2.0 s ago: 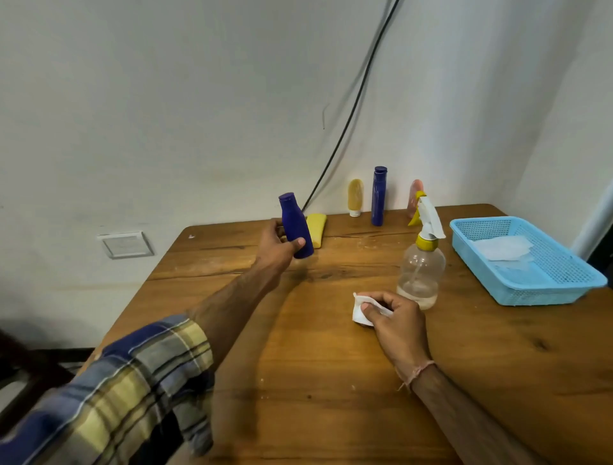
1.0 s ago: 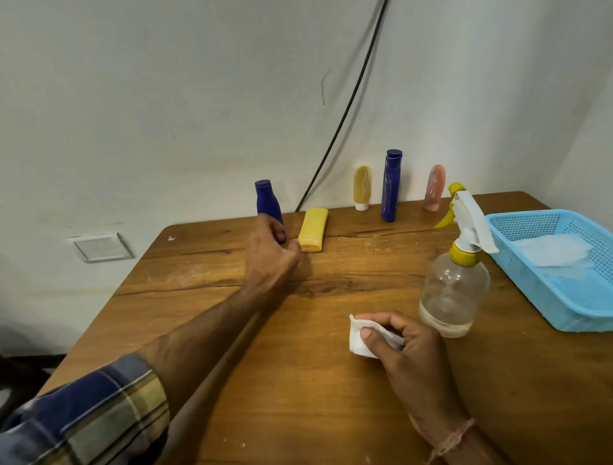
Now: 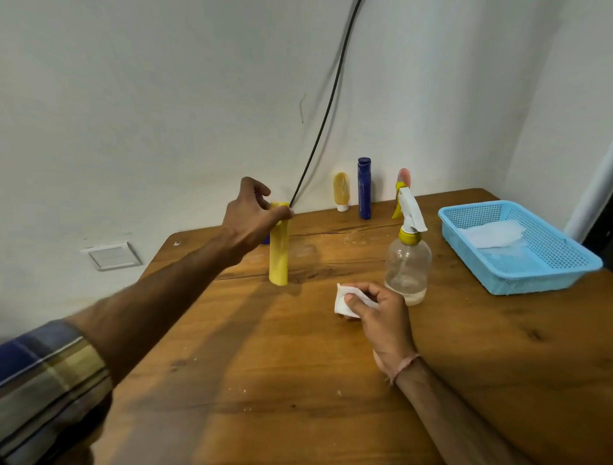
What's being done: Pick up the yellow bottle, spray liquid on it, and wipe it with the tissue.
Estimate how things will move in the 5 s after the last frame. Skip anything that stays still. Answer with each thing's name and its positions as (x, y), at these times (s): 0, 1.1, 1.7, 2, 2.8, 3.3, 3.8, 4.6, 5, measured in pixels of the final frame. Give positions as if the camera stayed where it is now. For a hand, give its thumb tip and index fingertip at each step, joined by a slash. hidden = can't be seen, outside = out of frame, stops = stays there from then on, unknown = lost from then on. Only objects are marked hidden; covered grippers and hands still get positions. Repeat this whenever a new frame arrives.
flat yellow bottle: (279, 245) (309, 282) (310, 278) (310, 265) (313, 272) (316, 266) (312, 260) stops
clear spray bottle: (409, 256) (409, 256) (414, 259) (424, 302) (400, 327) (391, 320) (408, 294) (429, 269) (429, 269)
folded white tissue: (349, 300) (389, 331) (389, 331) (389, 331) (389, 331) (389, 331) (389, 331) (389, 331) (379, 337)
left hand: (293, 211)/(268, 199) (331, 263)/(294, 237) (314, 305)/(304, 284) (315, 287)/(303, 267) (314, 289)/(305, 272) (332, 294)/(321, 278) (322, 280)/(315, 270) (314, 273)/(313, 267) (314, 278)/(312, 268)
right hand: (347, 296)/(344, 287) (390, 304)/(404, 294) (381, 214)/(387, 211) (345, 253)/(353, 245) (319, 267)/(334, 291) (295, 265)/(325, 281) (338, 233)/(356, 244) (420, 271)/(454, 240) (384, 346)/(375, 324)

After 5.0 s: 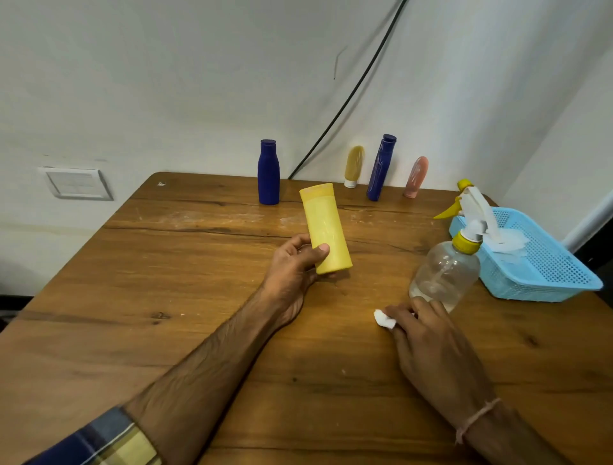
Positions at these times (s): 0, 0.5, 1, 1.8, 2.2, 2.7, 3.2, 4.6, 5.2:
flat yellow bottle: (326, 228) (333, 222) (331, 221) (301, 224) (315, 233) (311, 230) (309, 227) (325, 235) (322, 238)
folded white tissue: (385, 319) (328, 261) (320, 252) (307, 238) (318, 191) (322, 206) (318, 218) (328, 192) (331, 212)
left hand: (328, 249)/(323, 237) (331, 272)/(331, 242) (331, 265)/(331, 240) (302, 219)/(327, 235) (304, 219)/(334, 234) (293, 220)/(324, 233) (288, 219)/(319, 230) (332, 238)/(334, 229) (327, 255)/(321, 224)
right hand: (390, 329)/(383, 306) (340, 268)/(331, 253) (337, 247)/(326, 237) (315, 245)/(308, 228) (326, 205)/(319, 191) (329, 214)/(324, 202) (325, 234)/(315, 219) (340, 202)/(332, 185) (345, 215)/(331, 200)

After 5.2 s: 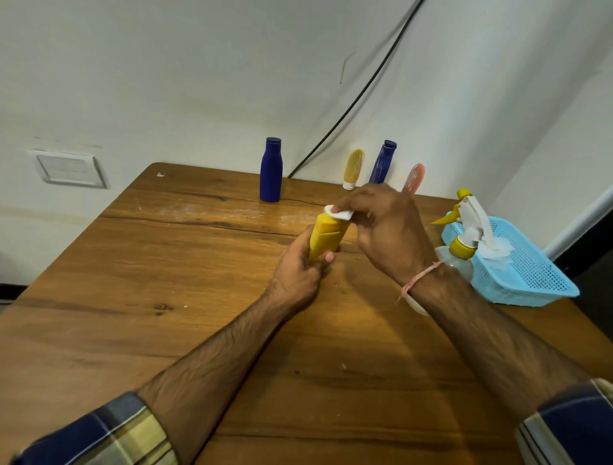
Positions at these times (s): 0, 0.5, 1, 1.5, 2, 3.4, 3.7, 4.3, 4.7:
flat yellow bottle: (326, 238) (322, 236) (318, 239) (321, 235) (320, 236) (303, 226) (309, 208) (318, 173) (309, 172)
folded white tissue: (338, 213) (337, 211) (315, 217) (338, 204) (329, 206) (346, 254) (339, 256) (334, 259) (331, 262)
left hand: (330, 255)/(324, 224) (328, 253)/(318, 222) (329, 250)/(324, 225) (331, 247)/(322, 222) (329, 249)/(323, 226) (300, 215)/(306, 220) (309, 204)/(306, 206) (315, 173)/(307, 161) (307, 173)/(294, 164)
right hand: (352, 217)/(338, 201) (349, 218)/(338, 203) (333, 228)/(319, 210) (348, 209)/(337, 191) (332, 219)/(321, 200) (352, 246)/(353, 231) (348, 247)/(350, 236) (343, 250)/(345, 240) (340, 250)/(340, 242)

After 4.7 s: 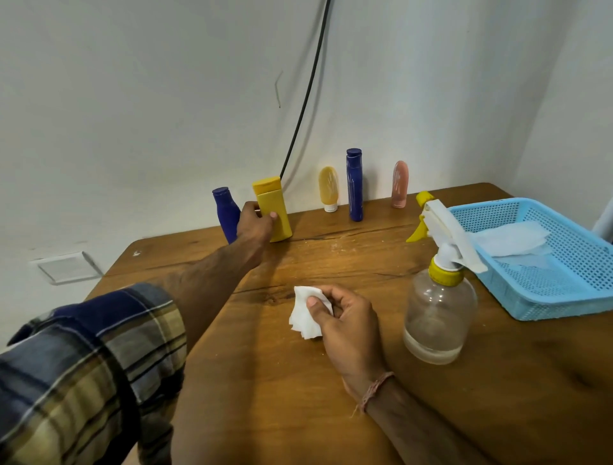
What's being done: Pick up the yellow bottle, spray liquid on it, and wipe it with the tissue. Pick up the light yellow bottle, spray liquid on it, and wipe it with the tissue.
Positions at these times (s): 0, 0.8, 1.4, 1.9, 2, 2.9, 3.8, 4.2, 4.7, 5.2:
light yellow bottle with white cap: (329, 189) (329, 189) (329, 187) (324, 193) (313, 203) (281, 301) (286, 310) (273, 297) (251, 300) (252, 297)
clear spray bottle: (442, 298) (442, 298) (442, 298) (442, 298) (442, 298) (437, 310) (356, 380) (364, 377) (327, 377) (381, 302)
folded white tissue: (306, 312) (314, 305) (323, 306) (319, 313) (323, 320) (332, 340) stops
left hand: (272, 211)/(260, 204) (292, 232)/(285, 224) (342, 205)/(317, 199) (341, 215)/(324, 211) (332, 229)/(317, 221) (301, 337)/(281, 321) (304, 340)/(293, 342) (277, 331)/(274, 323) (238, 335)/(271, 326) (235, 334)/(269, 324)
right hand: (310, 298)/(308, 288) (315, 292)/(312, 292) (329, 287)/(329, 284) (320, 299)/(324, 295) (320, 307)/(320, 303) (388, 291)/(408, 244) (295, 358)/(307, 352) (302, 349)/(303, 330) (266, 343)/(279, 344) (322, 257)/(360, 245)

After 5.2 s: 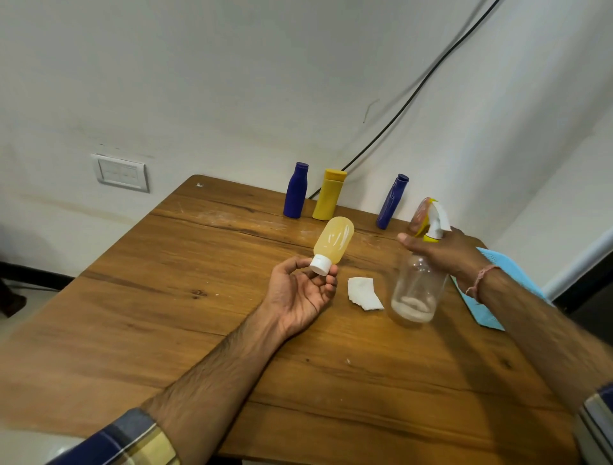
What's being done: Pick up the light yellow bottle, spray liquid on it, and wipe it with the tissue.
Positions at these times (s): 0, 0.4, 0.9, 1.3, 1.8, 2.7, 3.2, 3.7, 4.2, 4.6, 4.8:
light yellow bottle with white cap: (332, 244) (329, 242) (328, 241) (330, 243) (333, 245) (338, 248) (335, 248) (347, 251) (343, 242) stops
clear spray bottle: (422, 271) (432, 277) (436, 274) stops
folded white tissue: (364, 293) (364, 293) (364, 293) (353, 289) (336, 236) (338, 233) (338, 239) (351, 230) (375, 211) (331, 251) (339, 246)
left hand: (317, 262)/(335, 265) (314, 263)/(331, 264) (312, 263)/(330, 265) (311, 263)/(331, 266) (316, 263)/(334, 267) (325, 261)/(337, 265) (320, 260)/(338, 269) (332, 263)/(339, 261) (323, 258)/(338, 265) (322, 257)/(338, 260) (327, 255)/(338, 258)
right hand: (392, 233)/(409, 238) (413, 248)/(440, 240) (371, 297)/(377, 277) (366, 272)/(367, 268) (344, 248)/(338, 235) (352, 243)/(347, 224) (348, 256)/(343, 234) (358, 250)/(353, 227) (384, 218)/(377, 204) (342, 271)/(336, 249) (352, 258)/(346, 239)

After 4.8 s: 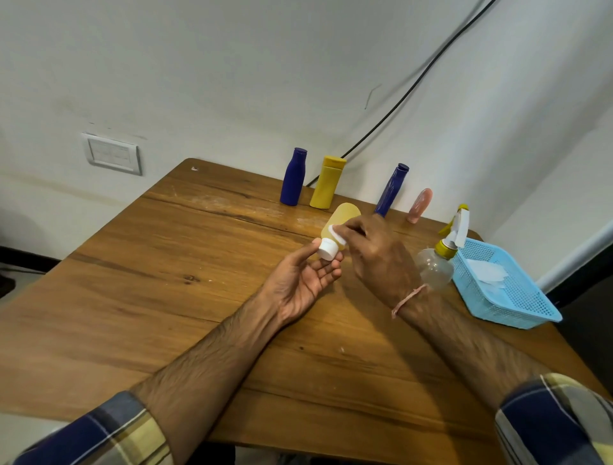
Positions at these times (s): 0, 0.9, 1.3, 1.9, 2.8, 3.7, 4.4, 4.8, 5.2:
light yellow bottle with white cap: (339, 228) (340, 241) (344, 226) (346, 224) (334, 235) (340, 227) (339, 227) (327, 221) (319, 223)
folded white tissue: (336, 234) (346, 235) (323, 252) (314, 252) (339, 232) (331, 236) (336, 246) (326, 252) (331, 258)
left hand: (324, 243)/(335, 247) (345, 269)/(328, 254) (345, 271)/(329, 254) (336, 263)/(325, 248) (325, 247)/(328, 248) (327, 247)/(332, 250) (326, 251)/(335, 247) (321, 245)/(323, 240) (323, 249)/(313, 239)
right hand: (349, 246)/(344, 227) (356, 247)/(352, 226) (336, 269)/(328, 252) (330, 264)/(323, 247) (345, 249)/(342, 232) (352, 246)/(344, 226) (350, 273)/(339, 244) (338, 271)/(329, 245) (343, 272)/(333, 254)

